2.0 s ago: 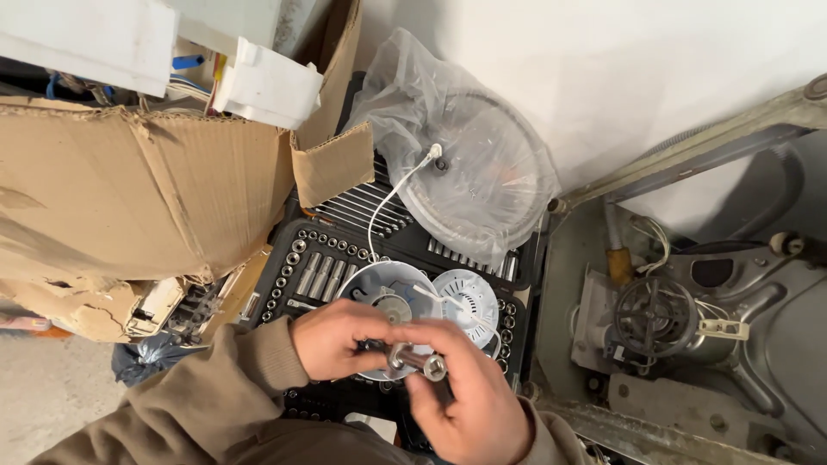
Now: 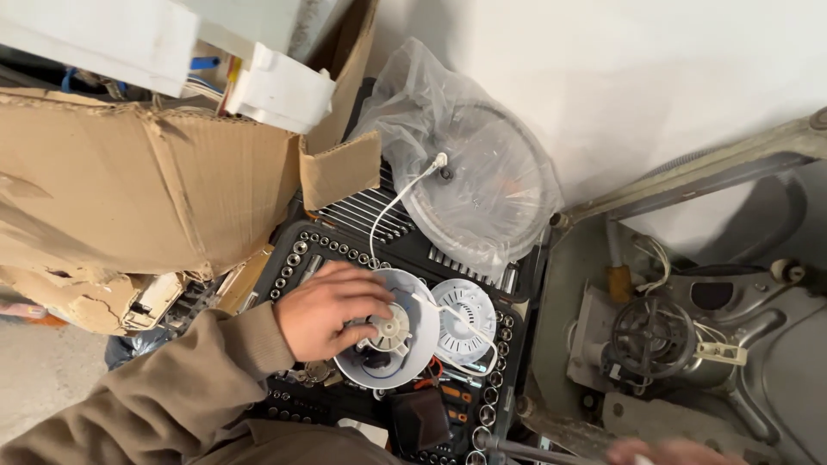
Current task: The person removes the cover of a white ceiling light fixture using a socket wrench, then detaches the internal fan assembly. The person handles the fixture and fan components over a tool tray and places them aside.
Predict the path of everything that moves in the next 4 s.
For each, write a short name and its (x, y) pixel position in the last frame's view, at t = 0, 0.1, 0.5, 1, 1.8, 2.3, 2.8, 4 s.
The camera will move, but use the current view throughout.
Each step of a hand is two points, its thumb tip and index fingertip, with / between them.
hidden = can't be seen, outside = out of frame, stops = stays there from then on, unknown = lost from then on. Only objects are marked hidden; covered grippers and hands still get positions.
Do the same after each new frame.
metal socket wrench: hidden (570, 444) (506, 424) (433, 401) (412, 389) (412, 389) (412, 389) hidden
left hand: (373, 337)/(388, 317) (370, 348)/(385, 322) (366, 339)/(380, 308) (369, 334)/(388, 314) (372, 327)/(382, 303) (358, 356)/(370, 310) (360, 359)/(414, 319) (371, 365)/(420, 323)

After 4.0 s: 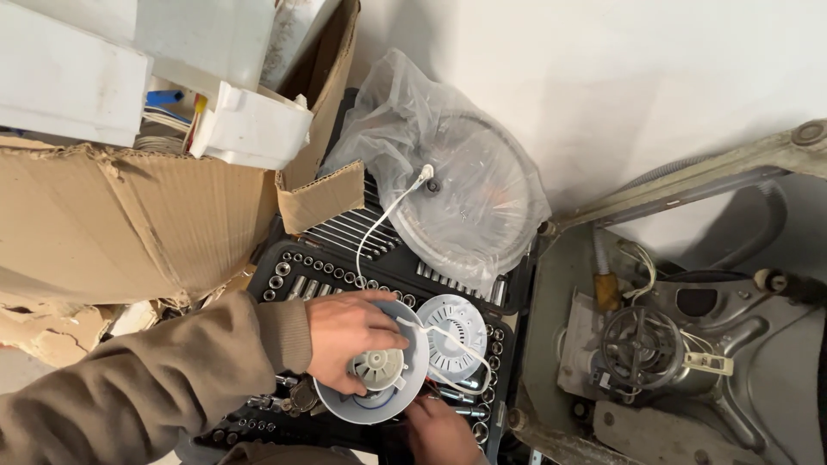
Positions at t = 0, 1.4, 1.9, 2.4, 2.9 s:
white plastic fan assembly: (377, 364) (382, 359) (387, 354) (407, 354) (451, 397)
white bowl-shaped fixture housing: (371, 362) (372, 360) (375, 354) (379, 354) (391, 345)
left hand: (354, 390)/(403, 346) (336, 423)/(323, 389) (353, 396)/(330, 379) (352, 398)/(333, 388) (396, 435)/(379, 410)
right hand: (413, 428)/(404, 403) (380, 392)/(402, 330) (384, 387)/(410, 327) (402, 389)/(432, 331) (430, 431)/(480, 387)

